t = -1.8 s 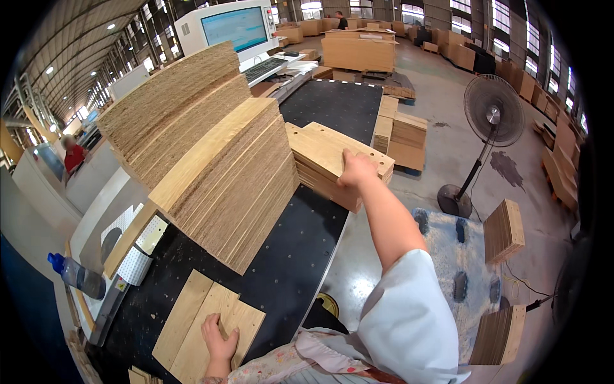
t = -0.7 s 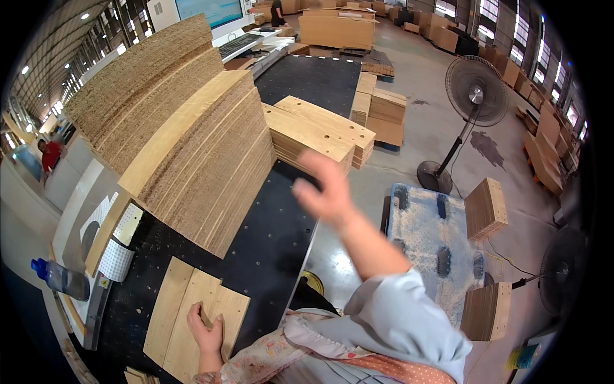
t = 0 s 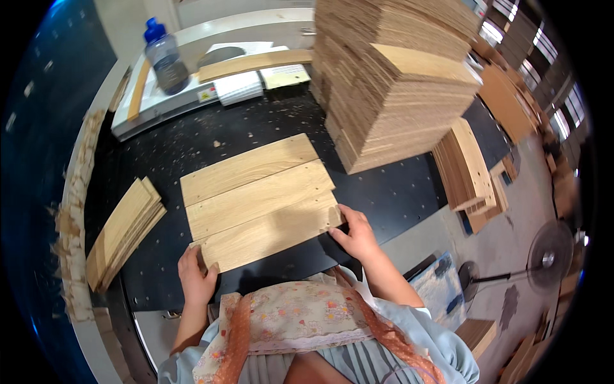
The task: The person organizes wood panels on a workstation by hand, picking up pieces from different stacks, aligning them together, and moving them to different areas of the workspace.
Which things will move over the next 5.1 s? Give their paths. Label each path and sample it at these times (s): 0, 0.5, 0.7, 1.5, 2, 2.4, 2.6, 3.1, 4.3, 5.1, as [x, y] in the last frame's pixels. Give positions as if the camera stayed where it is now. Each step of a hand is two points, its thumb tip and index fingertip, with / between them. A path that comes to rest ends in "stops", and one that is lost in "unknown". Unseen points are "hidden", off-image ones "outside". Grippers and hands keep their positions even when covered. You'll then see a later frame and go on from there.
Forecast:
bunch of drilled wood panels: [261, 204] [257, 188] [257, 190] [250, 169] [254, 178] [262, 209] [262, 210] [266, 220] [263, 224] [259, 231]
left hand: [213, 266]/[197, 247] [203, 231]/[187, 216] [209, 231]/[195, 218] [188, 196]/[173, 178] [197, 214]/[179, 188] [195, 243]/[177, 220] [181, 231]/[173, 219] [188, 246]/[174, 226] [187, 248]/[174, 227] [191, 251]/[173, 232]
right hand: [333, 231]/[342, 206] [330, 189]/[344, 169] [324, 182]/[333, 165] [314, 148]/[326, 134] [321, 159]/[328, 146] [335, 189]/[344, 175] [339, 188]/[346, 174] [340, 208]/[347, 180] [341, 220]/[345, 179] [316, 244]/[299, 229]

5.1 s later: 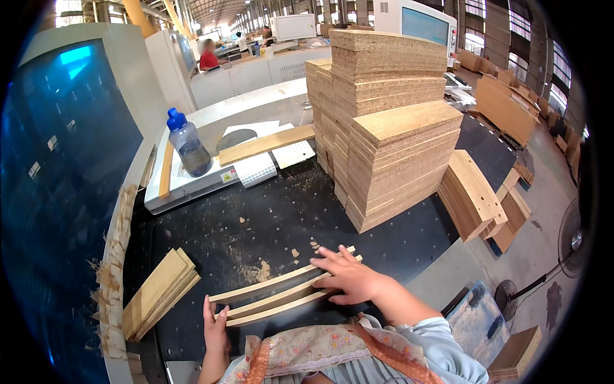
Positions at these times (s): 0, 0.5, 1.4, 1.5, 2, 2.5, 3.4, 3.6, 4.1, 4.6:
bunch of drilled wood panels: [285, 292] [289, 291] [289, 294] [285, 293] [287, 303] [289, 303] [261, 225] [252, 213] [276, 209] [221, 222]
left hand: [224, 311]/[207, 295] [272, 324]/[271, 302] [277, 328]/[280, 314] [275, 327]/[280, 314] [278, 329]/[282, 318] [281, 318]/[273, 303] [273, 263]/[253, 233] [271, 253]/[258, 229] [300, 251]/[276, 227] [265, 243]/[265, 237]
right hand: [336, 298]/[319, 286] [334, 294]/[325, 289] [315, 282]/[298, 272] [311, 280]/[292, 270] [319, 289]/[298, 277] [323, 293]/[315, 285] [288, 251]/[289, 217] [278, 244]/[284, 213] [301, 240]/[303, 209] [284, 267]/[289, 229]

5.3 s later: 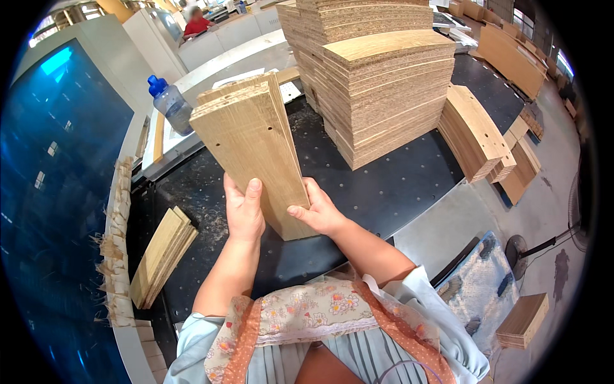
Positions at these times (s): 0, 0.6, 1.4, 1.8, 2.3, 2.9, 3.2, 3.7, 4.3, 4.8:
bunch of drilled wood panels: [259, 156] [255, 163] [260, 155] [275, 157] [455, 116] [488, 107] [479, 109] [488, 116] stops
left hand: [255, 180]/[246, 159] [249, 195]/[272, 172] [263, 194]/[278, 162] [292, 193]/[303, 166] [385, 228]/[385, 185] [370, 249]/[388, 230] [374, 260]/[385, 234] [372, 254]/[387, 233] [278, 278]/[273, 283] [253, 332]/[243, 334]
right hand: [288, 209]/[292, 184] [306, 249]/[301, 199] [314, 242]/[325, 188] [325, 240]/[329, 187] [440, 218]/[475, 176] [498, 153]/[506, 126] [492, 151]/[497, 127] [515, 126]/[525, 117] [376, 227]/[376, 221] [372, 206]/[370, 203]

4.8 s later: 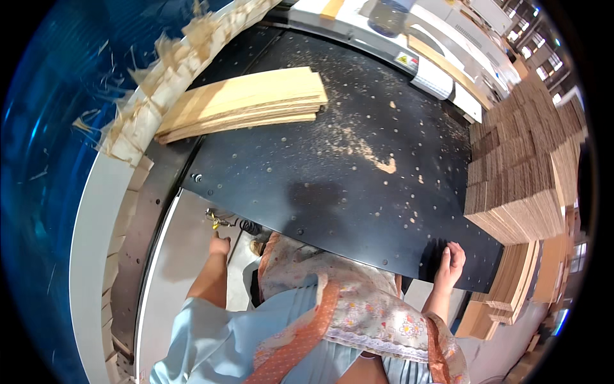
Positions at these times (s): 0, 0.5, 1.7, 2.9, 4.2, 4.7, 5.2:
yellow air blow gun: [214, 222] [209, 234] [214, 264] [233, 192] [196, 215] [210, 222] [217, 222]
left hand: [228, 237]/[216, 229] [219, 231]/[219, 232] [230, 280]/[220, 274] [228, 215]/[213, 200] [213, 222]/[211, 215] [219, 220]/[217, 219] [270, 252]/[276, 250]
right hand: [447, 250]/[448, 246] [451, 251]/[452, 248] [444, 236]/[446, 232] [439, 237]/[447, 231] [433, 240]/[441, 231] [444, 241]/[446, 237] [438, 242]/[441, 237]

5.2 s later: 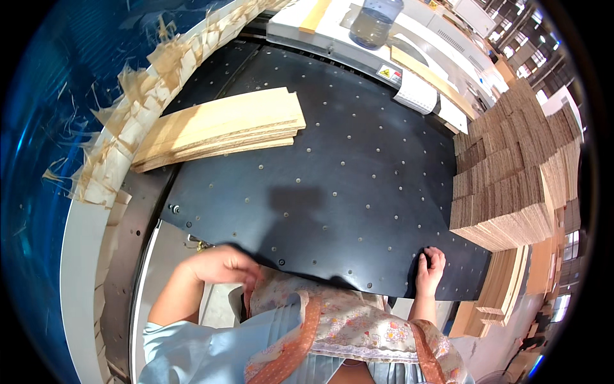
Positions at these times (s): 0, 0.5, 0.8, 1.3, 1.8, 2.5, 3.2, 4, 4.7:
bunch of plain wood panels: [221, 126] [224, 124] [223, 126] [226, 142] [220, 143] [264, 175] [262, 184] [265, 183] [260, 173]
yellow air blow gun: [200, 246] [200, 246] [200, 246] [200, 246] [200, 246] [200, 246] [200, 246] [200, 267] [230, 251]
left hand: [253, 280]/[259, 278] [223, 96]/[204, 110] [226, 104]/[207, 115] [220, 117]/[212, 104] [122, 158]/[117, 160] [170, 173]/[179, 172] [161, 213]/[159, 203] [207, 269]/[204, 265] [237, 264]/[215, 251]
right hand: [424, 257]/[426, 252] [420, 258]/[424, 253] [418, 258]/[424, 254] [405, 245]/[414, 235] [326, 171]/[334, 157] [353, 190]/[353, 177] [356, 201]/[358, 183] [360, 204]/[361, 183] [345, 197]/[350, 176]

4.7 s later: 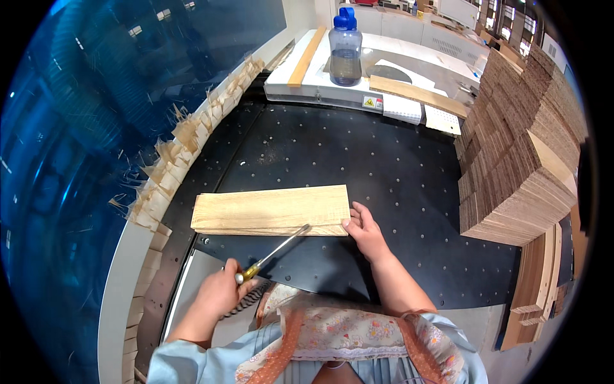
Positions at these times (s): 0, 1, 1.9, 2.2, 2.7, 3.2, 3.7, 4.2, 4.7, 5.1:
bunch of plain wood panels: [272, 210] [273, 210] [273, 209] [272, 214] [278, 217] [277, 211] [279, 204] [317, 199] hidden hidden
yellow air blow gun: [249, 273] [206, 238] [229, 274] [213, 284] [237, 286] hidden hidden hidden hidden hidden
left hand: [253, 282]/[236, 271] [215, 255]/[204, 248] [243, 284]/[243, 280] [226, 281]/[222, 278] [241, 287]/[242, 288] [264, 273]/[268, 249] [259, 226]/[264, 181] [290, 221]/[300, 177] [345, 226]/[352, 183] [352, 223]/[354, 187]
right hand: [345, 221]/[352, 203] [336, 221]/[343, 201] [341, 219]/[347, 198] [351, 219]/[352, 200] [361, 221]/[362, 202] [348, 225]/[354, 207] [320, 219]/[330, 196] [409, 195]/[419, 174] [388, 230]/[385, 204] [388, 235]/[385, 208]

